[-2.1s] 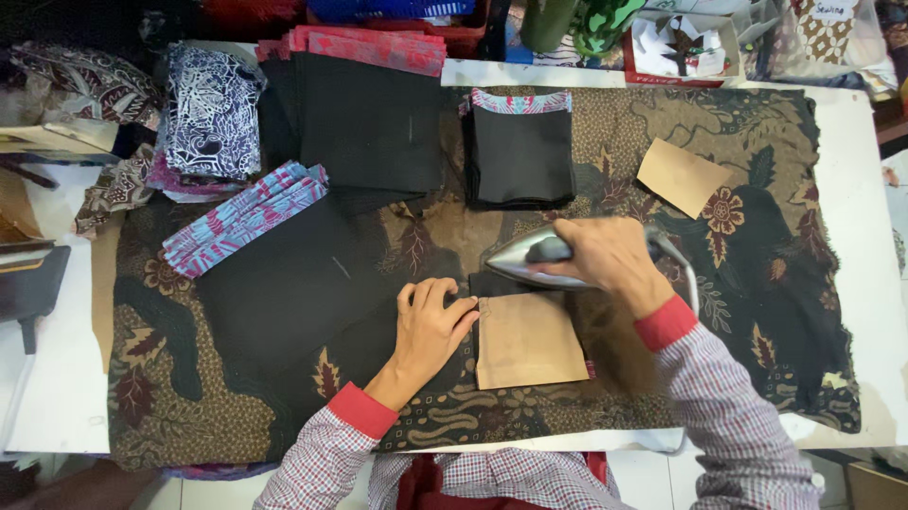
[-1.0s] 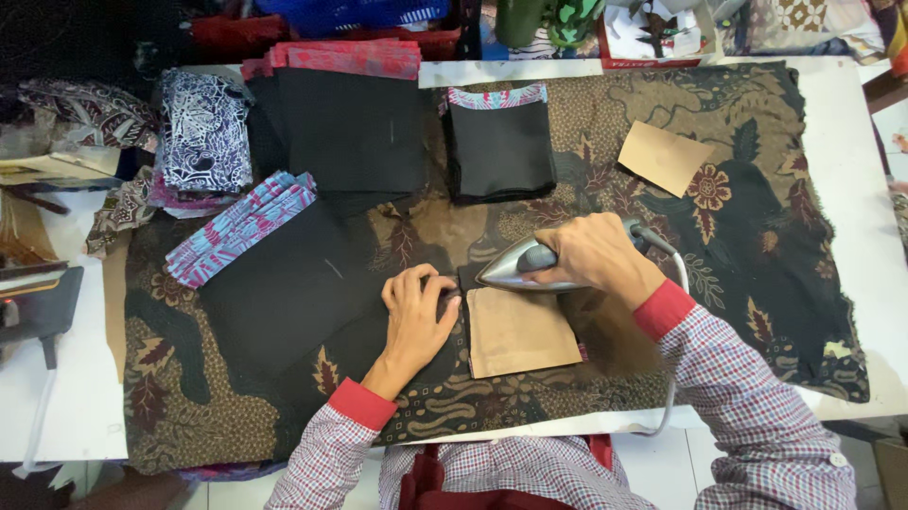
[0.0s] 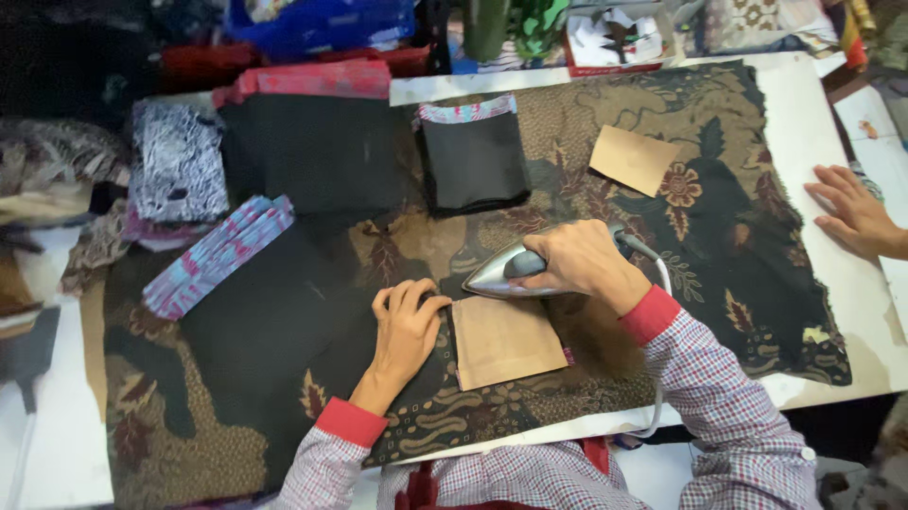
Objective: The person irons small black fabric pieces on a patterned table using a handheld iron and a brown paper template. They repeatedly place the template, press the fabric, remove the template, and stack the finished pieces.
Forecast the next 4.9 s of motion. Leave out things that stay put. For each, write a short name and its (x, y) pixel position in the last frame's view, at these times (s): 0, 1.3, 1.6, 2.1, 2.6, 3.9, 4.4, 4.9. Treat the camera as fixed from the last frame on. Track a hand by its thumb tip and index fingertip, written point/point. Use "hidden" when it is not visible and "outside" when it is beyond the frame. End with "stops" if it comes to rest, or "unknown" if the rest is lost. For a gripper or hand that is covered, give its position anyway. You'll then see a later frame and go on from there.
handheld iron: (542, 268) (754, 166) stops
small brown paper card: (634, 160) (642, 140) (569, 182) (492, 271) (489, 267) (623, 243) stops
left hand: (437, 314)/(446, 301) (462, 344)/(470, 331) (463, 345)/(470, 332) (465, 347)/(467, 337) (464, 345)/(467, 337) (450, 313)/(444, 306) (454, 323)/(453, 305) (436, 309)/(430, 296)
right hand: (515, 284)/(540, 254) (625, 158)/(623, 140) (609, 206)/(577, 179) (508, 304)/(480, 271) (507, 295)/(480, 271) (576, 312)/(564, 286) (523, 376)/(518, 348) (521, 381)/(511, 352)

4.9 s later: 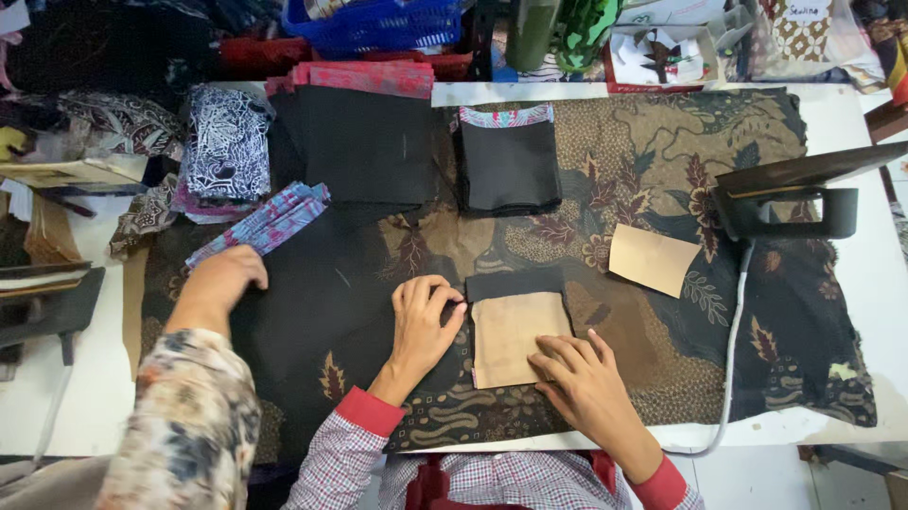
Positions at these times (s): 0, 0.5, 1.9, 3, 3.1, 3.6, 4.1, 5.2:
handheld iron: (794, 194) (794, 194) (794, 194) (794, 194) (794, 194) (794, 194) (794, 194) (658, 365)
large brown paper template: (522, 339) (524, 339) (647, 162) stops
black fabric piece with blue-pink trim: (515, 285) (515, 285) (515, 285) (524, 323) (525, 321) (553, 343) (535, 331) (525, 333)
left hand: (462, 308)/(457, 295) (464, 309)/(465, 293) (466, 365)/(457, 358) (480, 383)/(483, 373) (484, 372)/(484, 364) (477, 336)/(483, 317) (474, 292)/(470, 285) (475, 296)/(475, 280)
right hand: (540, 388)/(533, 358) (541, 384)/(534, 363) (607, 369)/(608, 354) (565, 396)/(576, 364) (565, 393)/(578, 361) (614, 313)/(603, 300) (704, 266)/(744, 249) (614, 360)/(655, 366)

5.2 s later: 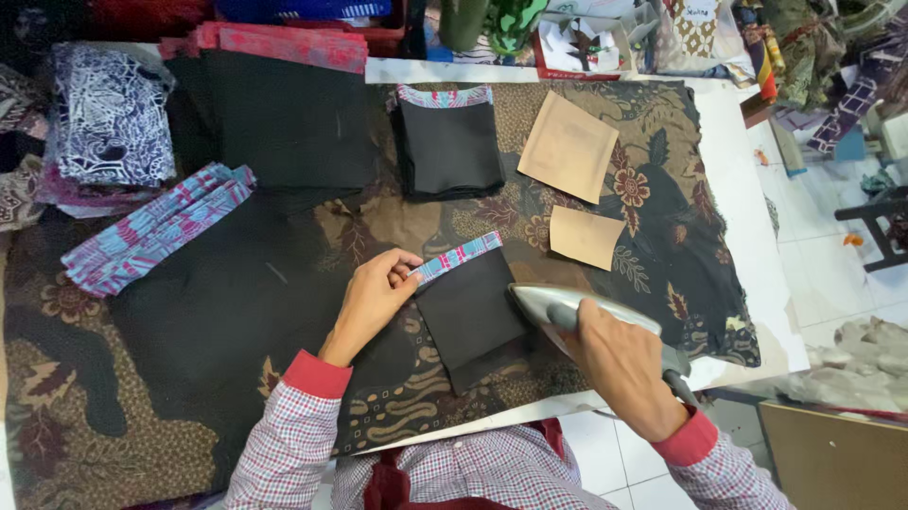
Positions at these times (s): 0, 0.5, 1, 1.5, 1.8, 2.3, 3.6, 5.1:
handheld iron: (596, 329) (600, 337) (610, 338) (689, 190) (684, 186) (685, 161) stops
black fabric piece with blue-pink trim: (471, 312) (477, 312) (474, 309) (477, 310) (477, 310) (476, 310) (442, 117) (443, 105)
left hand: (418, 279)/(416, 262) (419, 279)/(418, 264) (420, 277)/(419, 261) (423, 276)/(421, 258) (417, 286)/(420, 254) (417, 289)/(418, 254) (411, 54)/(405, 41) (415, 144)/(418, 132)
right hand: (555, 329)/(591, 330) (555, 335)/(591, 338) (572, 339)/(595, 325) (711, 193)/(709, 189) (679, 220)/(690, 215) (658, 226)/(667, 230) (487, 50)/(488, 55) (504, 145)/(499, 136)

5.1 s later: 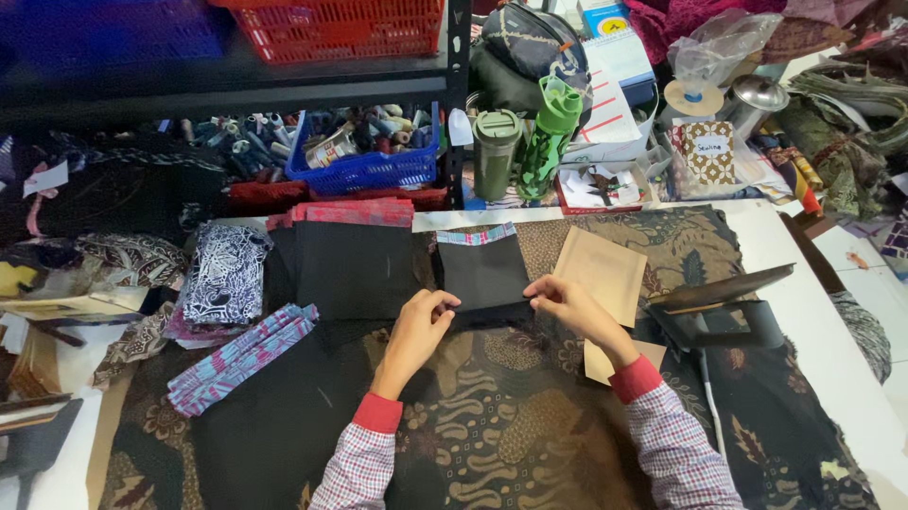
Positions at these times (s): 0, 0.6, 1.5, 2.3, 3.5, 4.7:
large brown paper template: (602, 275) (602, 275) (602, 275) (602, 275) (602, 275) (503, 430)
black fabric piece with blue-pink trim: (482, 269) (481, 270) (473, 286) stops
black fabric piece with blue-pink trim: (274, 415) (274, 415) (274, 415) (261, 396) (289, 408) (499, 432)
left hand: (452, 313)/(455, 303) (445, 310)/(445, 307) (461, 298)/(440, 260) (246, 357)/(233, 345) (233, 383)/(231, 377) outside
right hand: (536, 305)/(531, 297) (535, 303)/(533, 297) (475, 277)/(485, 236) (582, 386)/(600, 350) (588, 365)/(597, 352) (543, 488)/(525, 471)

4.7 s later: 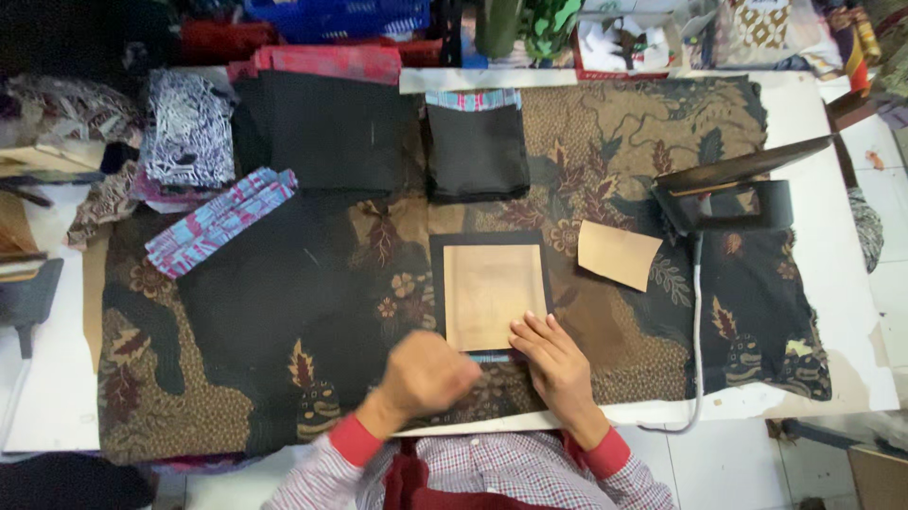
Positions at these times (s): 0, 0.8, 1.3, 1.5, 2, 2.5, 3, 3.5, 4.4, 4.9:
left hand: (474, 367)/(464, 368) (460, 348)/(450, 272) (462, 354)/(450, 272) (463, 356)/(450, 273) stops
right hand: (529, 350)/(514, 333) (538, 347)/(532, 324) (540, 344)/(531, 318) (540, 345)/(533, 315) (539, 366)/(533, 317) (534, 367)/(531, 320) (539, 365)/(537, 319) (542, 358)/(535, 318) stops

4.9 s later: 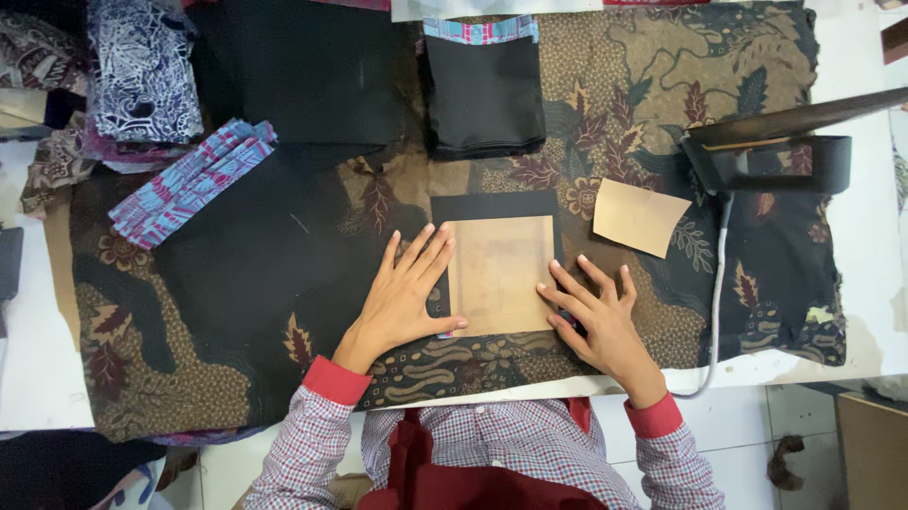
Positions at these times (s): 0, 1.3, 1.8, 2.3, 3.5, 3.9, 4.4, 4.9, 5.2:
handheld iron: (776, 150) (776, 150) (776, 150) (755, 243) (589, 301) (579, 272) (574, 268) (607, 339) (796, 251)
black fabric piece with blue-pink trim: (498, 265) (504, 248) stops
left hand: (466, 328)/(448, 240) (530, 310)/(577, 269) (528, 312)/(564, 275) (532, 314)/(564, 278) (524, 310)/(544, 263) (518, 303)/(534, 255) (520, 308)/(532, 252) (516, 306)/(557, 243) (516, 306)/(556, 244)
right hand: (549, 319)/(540, 288) (558, 327)/(566, 307) (733, 233)/(811, 220) (772, 236)/(804, 244) (595, 283)/(628, 291) (584, 250)/(617, 254) (579, 246)/(611, 245) (616, 331)/(645, 316) (816, 269)/(842, 263)

